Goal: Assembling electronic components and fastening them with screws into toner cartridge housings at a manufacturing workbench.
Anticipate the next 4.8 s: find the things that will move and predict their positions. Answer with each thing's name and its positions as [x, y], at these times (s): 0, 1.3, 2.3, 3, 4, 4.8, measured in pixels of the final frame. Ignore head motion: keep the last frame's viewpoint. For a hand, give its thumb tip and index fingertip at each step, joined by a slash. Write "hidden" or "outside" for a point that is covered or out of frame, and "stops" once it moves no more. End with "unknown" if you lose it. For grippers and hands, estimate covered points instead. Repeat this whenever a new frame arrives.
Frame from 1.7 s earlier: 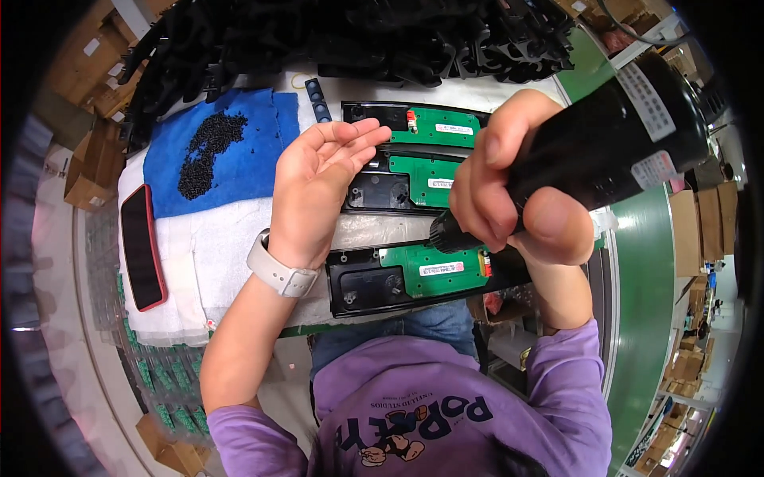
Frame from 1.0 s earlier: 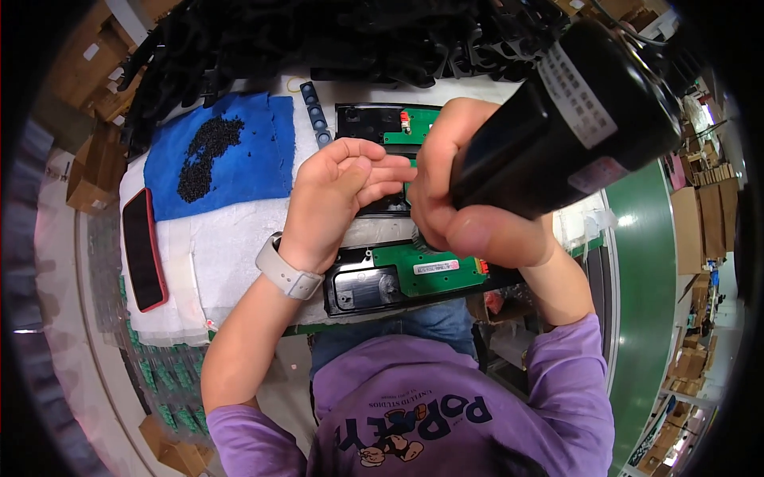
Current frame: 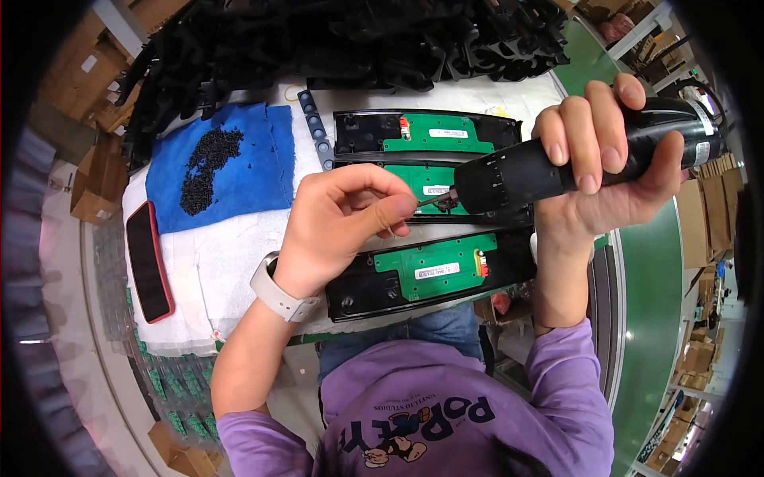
black electric screwdriver: [579, 155] [580, 177] [609, 154] [665, 290] [647, 242] [606, 135]
left hand: [408, 202]/[405, 199] [435, 235]/[426, 205] [424, 246]/[418, 234] [443, 288]/[462, 230] [204, 146]/[200, 148] [383, 178]/[393, 186]
right hand: [684, 160]/[636, 95] [680, 163]/[636, 106] [509, 201]/[518, 170] [668, 354]/[672, 303] [627, 336]/[619, 238] [703, 172]/[645, 69]

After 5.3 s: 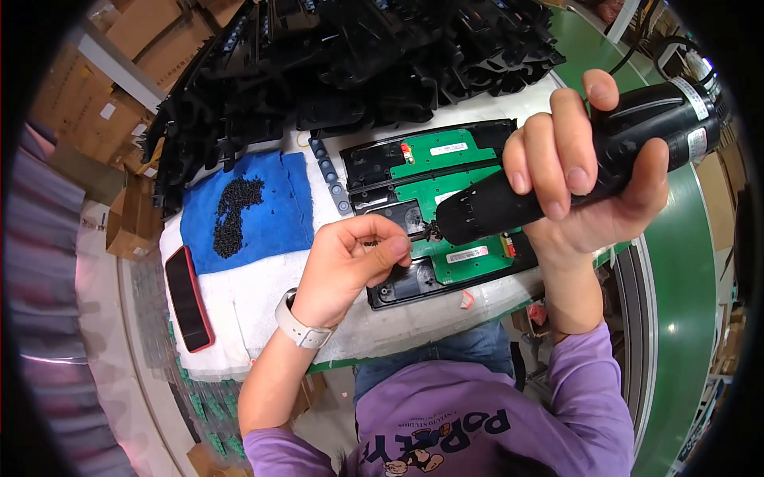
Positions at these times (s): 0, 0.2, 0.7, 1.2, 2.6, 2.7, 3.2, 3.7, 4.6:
black electric screwdriver: [585, 161] [587, 166] [580, 160] [548, 141] [575, 112] [557, 118] [550, 146] [563, 146] [540, 130]
pinch of small black screws: [371, 243] [363, 245] [368, 246] [371, 250] hidden hidden [373, 270] [373, 264] [366, 248]
left hand: [402, 240]/[407, 241] [399, 238]/[406, 244] [402, 238]/[406, 245] [411, 252]/[407, 253] [402, 262]/[404, 255] [410, 267]/[411, 260] [413, 269]/[413, 263] [419, 267]/[420, 260] [402, 237]/[413, 235]
right hand: [672, 160]/[596, 75] [671, 165]/[594, 73] [659, 156]/[577, 79] [584, 76]/[536, 68] [545, 91]/[502, 80] [543, 82]/[497, 80] [557, 92]/[508, 86] [571, 93]/[523, 91] [478, 151]/[477, 154]

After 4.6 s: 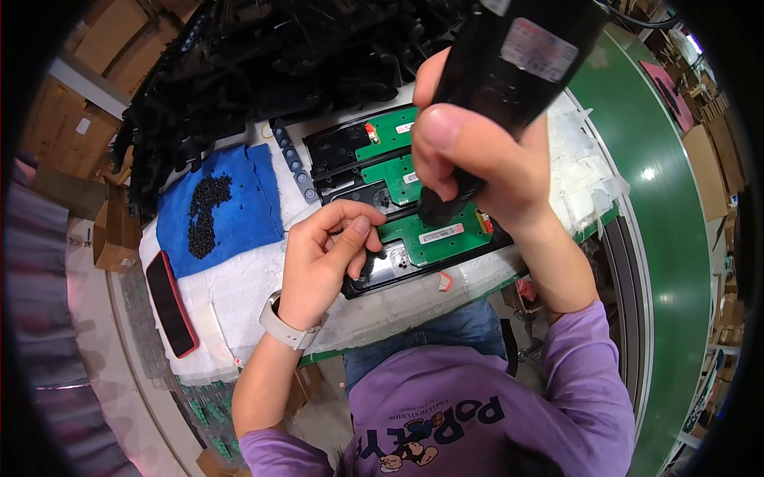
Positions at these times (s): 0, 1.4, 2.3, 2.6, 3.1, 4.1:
black electric screwdriver: [495, 89] [542, 128] [512, 129] [525, 163] [588, 94] [591, 108]
left hand: [369, 222]/[381, 218] [376, 242]/[376, 220] [299, 198]/[309, 187] [330, 196]/[350, 197] [309, 209]/[328, 213] [362, 238]/[356, 233]
right hand: [423, 119]/[428, 123] [583, 77]/[531, 45] [431, 222]/[422, 161] [433, 234]/[418, 166] [571, 116]/[507, 84] [545, 100]/[499, 74]

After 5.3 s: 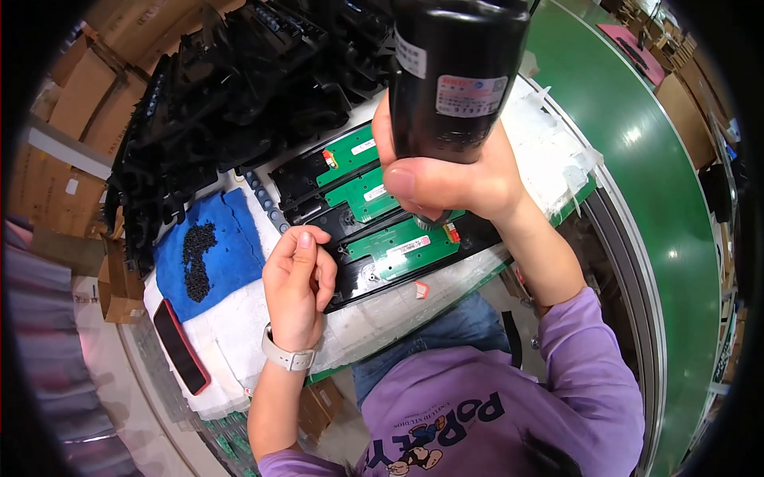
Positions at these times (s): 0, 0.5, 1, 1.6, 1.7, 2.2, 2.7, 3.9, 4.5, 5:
black electric screwdriver: [448, 95] [504, 80] [514, 100] [502, 114] [498, 114] [526, 131] [513, 154] [467, 158] [479, 172] [465, 157]
left hand: [304, 233]/[325, 238] [319, 244]/[328, 242] [324, 254]/[324, 254] [326, 260]/[323, 259] [322, 253]/[327, 255] [299, 238]/[308, 228] [308, 244]/[316, 233] [337, 253]/[350, 249] [337, 253]/[350, 247] [359, 273]/[359, 265]
right hand: [386, 178]/[403, 167] [445, 145]/[436, 148] [468, 96]/[426, 82] [469, 84]/[432, 82] [471, 77]/[430, 83] [453, 196]/[421, 152] [409, 237]/[420, 195] [576, 108]/[488, 60] [578, 131]/[491, 82] [516, 91]/[433, 63]

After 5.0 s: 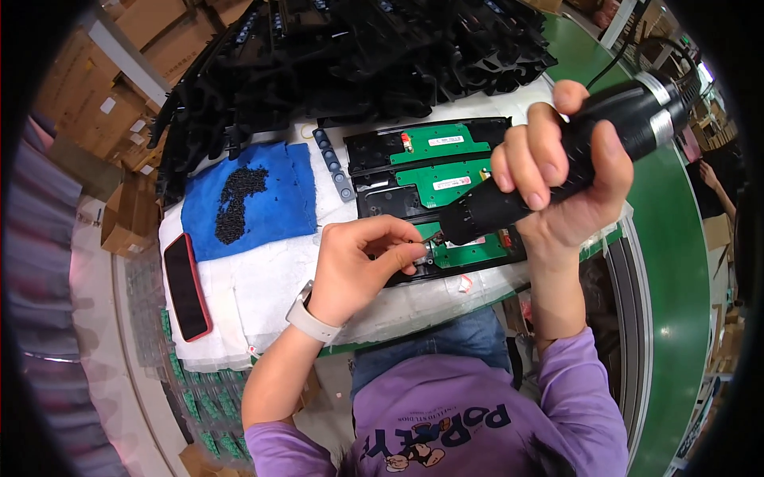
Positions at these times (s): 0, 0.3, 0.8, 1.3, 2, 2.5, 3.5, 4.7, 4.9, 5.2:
black electric screwdriver: [567, 157] [540, 123] [457, 102] [361, 132] [581, 118] [562, 124] [619, 137] [637, 160] [606, 159] [582, 160]
left hand: [415, 248]/[416, 241] [389, 215]/[394, 213] [368, 196]/[379, 211] [360, 210]/[368, 215] [390, 230]/[391, 224] [397, 231]/[397, 223] [373, 202]/[387, 202] [409, 232]/[407, 236] [411, 228]/[407, 235] [414, 242]/[406, 238]
right hand: [608, 124]/[568, 86] [540, 81]/[498, 77] [388, 143]/[394, 133] [349, 208]/[359, 171] [561, 99]/[528, 81] [555, 99]/[525, 79] [591, 130]/[577, 130] [657, 158]/[613, 114] [635, 132]/[608, 96] [624, 136]/[581, 96]

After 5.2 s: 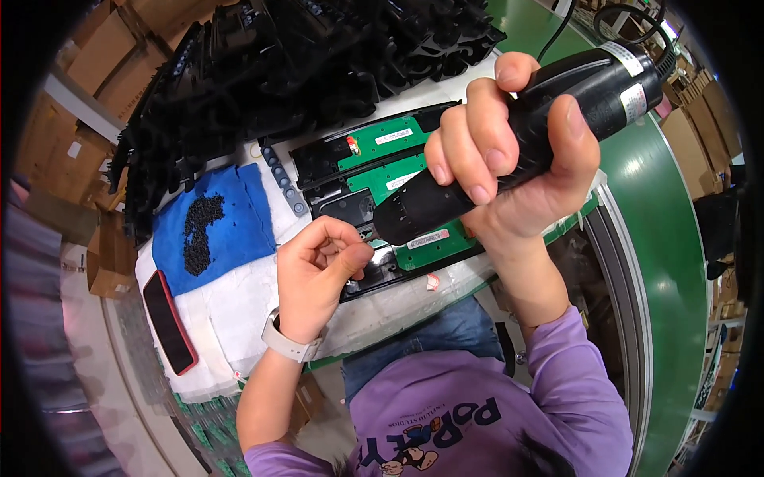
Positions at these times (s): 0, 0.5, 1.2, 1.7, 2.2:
black electric screwdriver: [525, 137] [534, 145] [583, 140] [580, 160] [603, 112]
black housing with green circuit board: [420, 248] [420, 248] [420, 248] [420, 248] [426, 196]
left hand: [369, 249]/[361, 246] [383, 266]/[369, 253] [410, 286]/[400, 240] [407, 288]/[398, 240] [381, 225]/[370, 212]
right hand: [575, 101]/[513, 64] [578, 95]/[512, 60] [538, 150]/[515, 128] [498, 200]/[503, 164] [584, 96]/[578, 75]

